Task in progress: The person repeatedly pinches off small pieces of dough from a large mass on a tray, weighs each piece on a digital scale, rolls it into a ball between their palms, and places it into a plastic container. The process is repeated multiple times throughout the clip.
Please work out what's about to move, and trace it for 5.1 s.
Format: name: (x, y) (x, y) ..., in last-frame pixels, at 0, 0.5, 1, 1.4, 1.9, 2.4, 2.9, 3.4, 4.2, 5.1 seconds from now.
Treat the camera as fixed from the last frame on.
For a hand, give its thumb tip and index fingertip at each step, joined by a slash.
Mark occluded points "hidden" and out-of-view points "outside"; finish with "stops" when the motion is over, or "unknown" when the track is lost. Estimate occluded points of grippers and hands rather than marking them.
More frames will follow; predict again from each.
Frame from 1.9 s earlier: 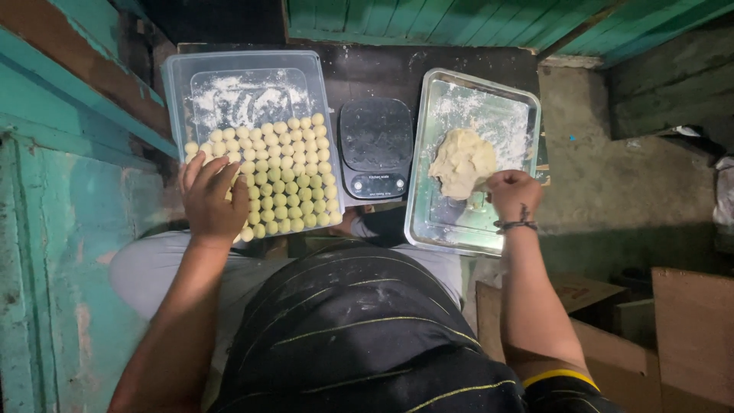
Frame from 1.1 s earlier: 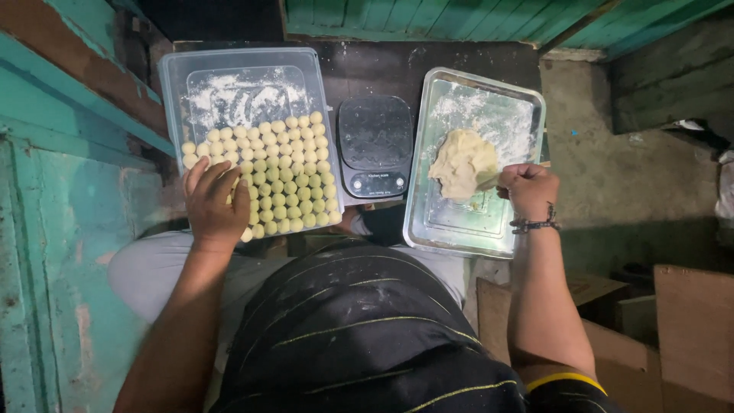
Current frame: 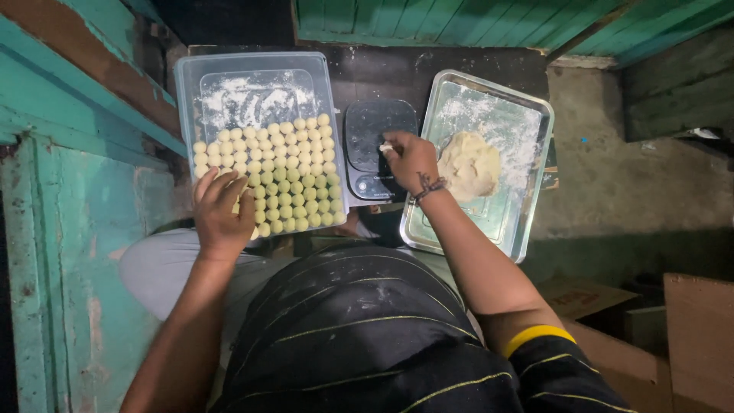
left hand: (247, 191)/(247, 180) (256, 193)/(255, 183) (259, 193)/(259, 182) (258, 194)/(258, 185) (261, 194)/(260, 184) (261, 196)/(261, 187) (266, 197)/(265, 188) (280, 189)/(279, 176) (300, 157)/(306, 148) (315, 197)/(341, 159)
right hand: (386, 153)/(384, 141) (387, 153)/(378, 142) (406, 195)/(419, 193) (418, 198)/(425, 189) (489, 186)/(495, 180) (499, 184)/(502, 179) (396, 153)/(397, 151) (376, 144)/(380, 140) (329, 206)/(310, 188) (309, 223)/(332, 122)

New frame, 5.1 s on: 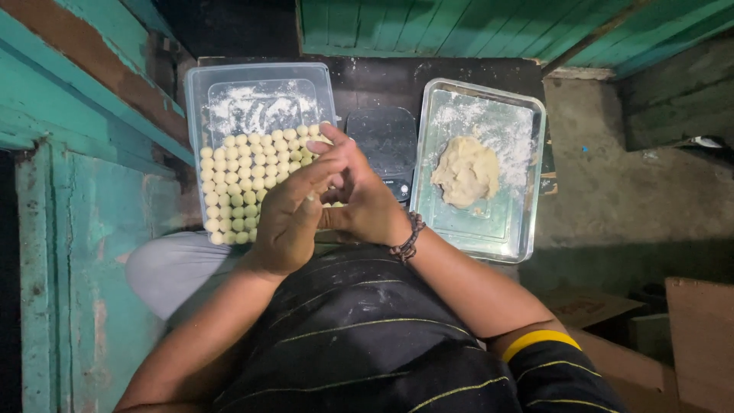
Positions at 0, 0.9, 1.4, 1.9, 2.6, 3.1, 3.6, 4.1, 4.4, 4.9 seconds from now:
left hand: (312, 193)/(338, 158) (373, 221)/(372, 161) (326, 189)/(298, 153) (362, 199)/(340, 118) (376, 203)/(359, 126) (397, 242)/(390, 157) (367, 214)/(363, 139) (385, 231)/(383, 152) (369, 209)/(355, 127) (387, 231)/(380, 150)
right hand: (307, 222)/(331, 126) (379, 159)/(315, 123) (380, 190)/(338, 141) (408, 143)/(311, 113) (391, 145)/(305, 134) (406, 156)/(351, 118) (366, 148)/(292, 137) (408, 137)/(306, 134) (389, 143)/(298, 132) (406, 133)/(311, 117)

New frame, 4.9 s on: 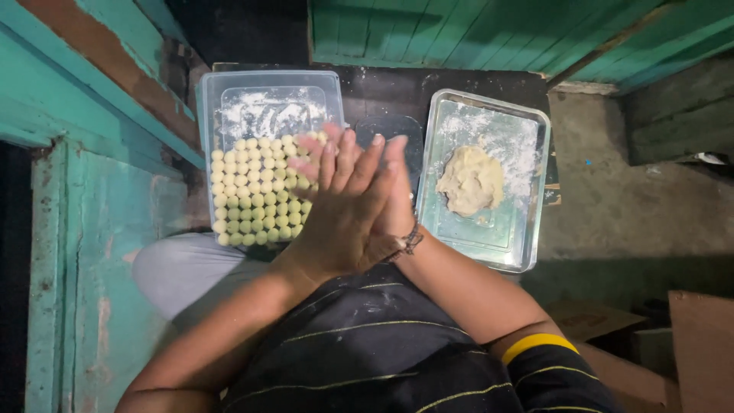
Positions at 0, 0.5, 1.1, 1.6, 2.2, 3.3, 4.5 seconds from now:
left hand: (394, 234)/(389, 155) (377, 211)/(370, 137) (391, 228)/(388, 153) (378, 207)/(371, 137) (381, 222)/(366, 144) (340, 171)/(308, 104) (216, 155)/(204, 146)
right hand: (414, 139)/(322, 122) (402, 148)/(303, 131) (410, 137)/(324, 118) (397, 145)/(310, 129) (404, 138)/(320, 126) (321, 175)/(290, 170) (409, 191)/(419, 175)

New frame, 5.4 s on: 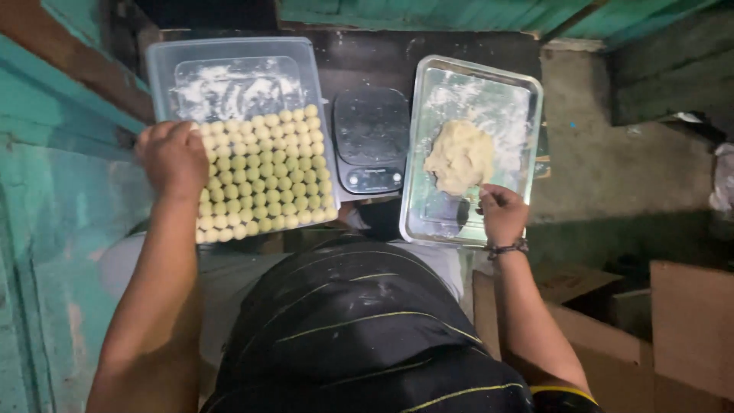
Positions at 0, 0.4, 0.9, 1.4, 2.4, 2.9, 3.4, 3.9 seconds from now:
small piece of dough: hidden hidden hidden (485, 179) (424, 162) (381, 145) stops
left hand: (195, 135)/(189, 123) (221, 156)/(212, 142) (240, 177)/(236, 167) (245, 180)/(241, 171) (274, 184)/(274, 174) (281, 191)/(280, 182) stops
right hand: (483, 191)/(486, 187) (444, 192)/(463, 193) (458, 190)/(468, 187) (476, 185)/(483, 177) (419, 163)/(427, 148) (383, 145)/(384, 142) (447, 166)/(455, 161) (453, 200)/(464, 201)

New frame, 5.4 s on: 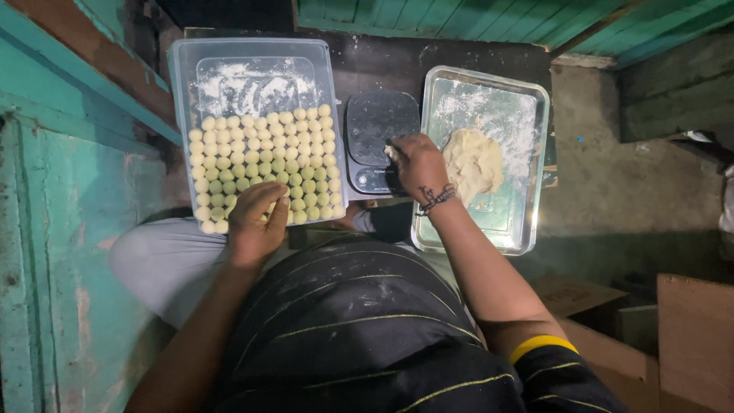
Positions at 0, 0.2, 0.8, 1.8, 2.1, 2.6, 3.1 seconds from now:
right hand: (399, 155)/(392, 144) (390, 158)/(387, 149) (450, 167)/(453, 162) (472, 173)/(477, 172) (413, 151)/(409, 149) (397, 152)/(393, 151) (385, 153)/(382, 151)

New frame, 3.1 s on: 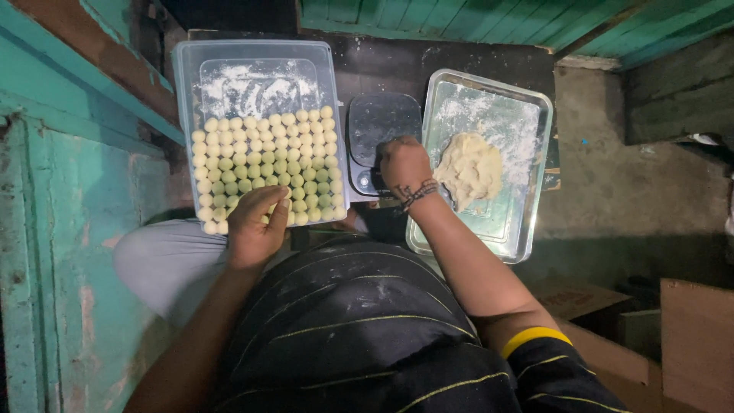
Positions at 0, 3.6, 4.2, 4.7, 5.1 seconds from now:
left hand: (286, 201)/(288, 191) (380, 210)/(371, 126) (378, 222)/(378, 133) (377, 207)/(365, 129) (388, 224)/(387, 138)
right hand: (384, 154)/(381, 152) (408, 136)/(313, 112) (410, 134)/(311, 112) (416, 128)/(317, 111) (415, 126)/(319, 111)

